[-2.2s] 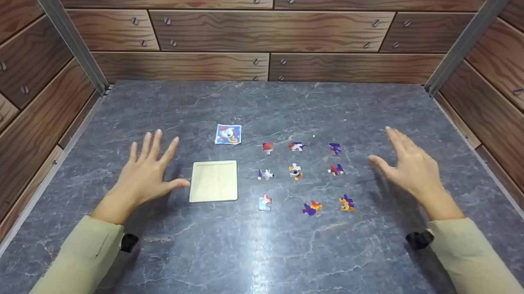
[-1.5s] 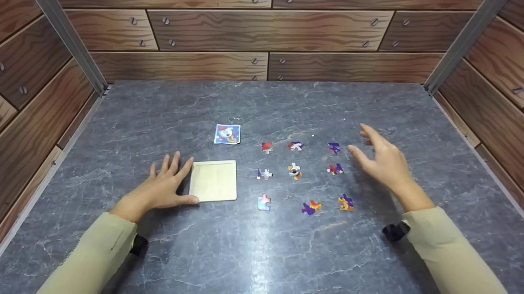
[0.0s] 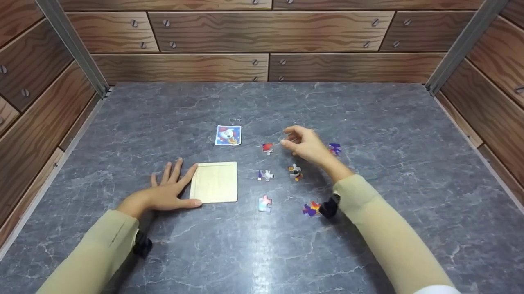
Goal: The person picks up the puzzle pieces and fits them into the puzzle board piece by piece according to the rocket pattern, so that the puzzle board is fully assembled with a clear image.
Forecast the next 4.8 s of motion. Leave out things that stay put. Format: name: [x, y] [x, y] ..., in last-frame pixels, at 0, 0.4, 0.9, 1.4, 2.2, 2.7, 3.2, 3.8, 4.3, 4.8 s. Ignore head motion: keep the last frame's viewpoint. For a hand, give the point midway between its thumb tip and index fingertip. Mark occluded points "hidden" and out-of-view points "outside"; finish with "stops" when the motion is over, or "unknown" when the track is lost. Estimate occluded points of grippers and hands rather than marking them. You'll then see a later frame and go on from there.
red corner puzzle piece: [268, 149] [268, 149] [267, 148] [266, 150] [264, 147] [254, 149] [236, 156] [216, 163] [206, 172] [204, 173]
right hand: [289, 143] [280, 147] [278, 154] [278, 156] [276, 154] [266, 157] [249, 163] [230, 169] [222, 176] [220, 176]

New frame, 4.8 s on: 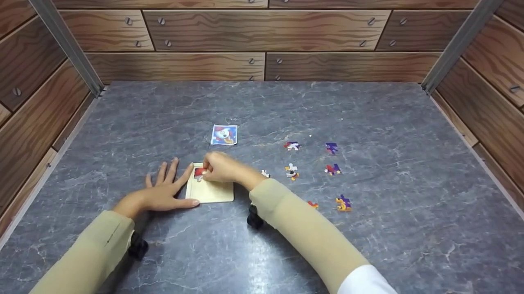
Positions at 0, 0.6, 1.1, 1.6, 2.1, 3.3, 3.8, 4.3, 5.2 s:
right hand: [216, 176] [214, 173] [221, 164] [239, 160] [263, 154] [307, 150] [305, 153] stops

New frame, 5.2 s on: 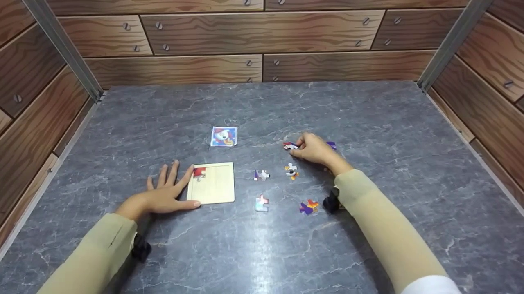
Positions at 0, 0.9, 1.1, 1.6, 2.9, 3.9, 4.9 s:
red, white and purple edge puzzle piece: [291, 146] [283, 149] [279, 150] [265, 154] [224, 167] [211, 170] [210, 172]
right hand: [301, 154] [294, 157] [290, 158] [276, 161] [239, 172] [227, 174] [222, 175]

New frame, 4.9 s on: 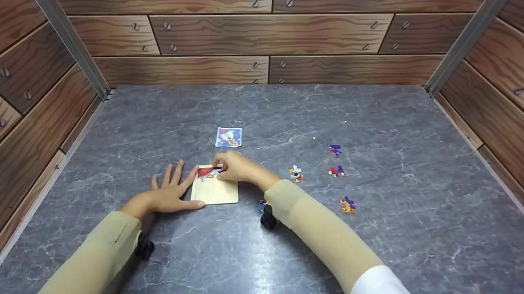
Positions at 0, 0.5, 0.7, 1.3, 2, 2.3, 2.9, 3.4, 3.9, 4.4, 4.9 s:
right hand: [226, 176] [226, 176] [229, 172] [245, 167] [271, 162] [283, 161] [310, 155] [330, 151] [343, 152] stops

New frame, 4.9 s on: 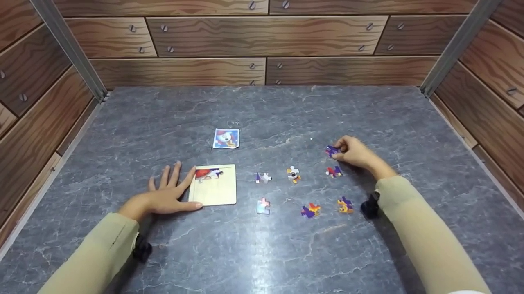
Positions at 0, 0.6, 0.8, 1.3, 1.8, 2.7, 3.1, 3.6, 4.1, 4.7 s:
purple corner puzzle piece: [332, 150] [331, 151] [331, 151] [329, 151] [312, 153] [269, 160] [252, 166] [236, 172] [230, 171] [228, 172]
right hand: [340, 156] [339, 156] [340, 157] [338, 157] [321, 160] [280, 168] [263, 173] [248, 177] [242, 175] [240, 176]

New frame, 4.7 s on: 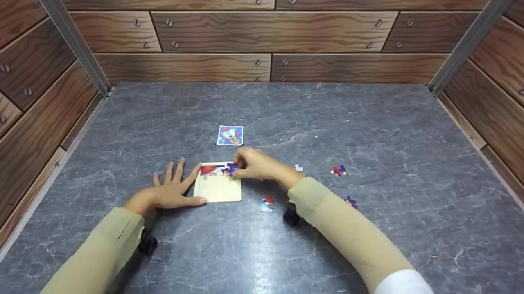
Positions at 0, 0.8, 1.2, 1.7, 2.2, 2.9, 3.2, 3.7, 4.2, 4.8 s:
right hand: [244, 173] [242, 173] [239, 176] [246, 167] [263, 167] [277, 177] [277, 180] stops

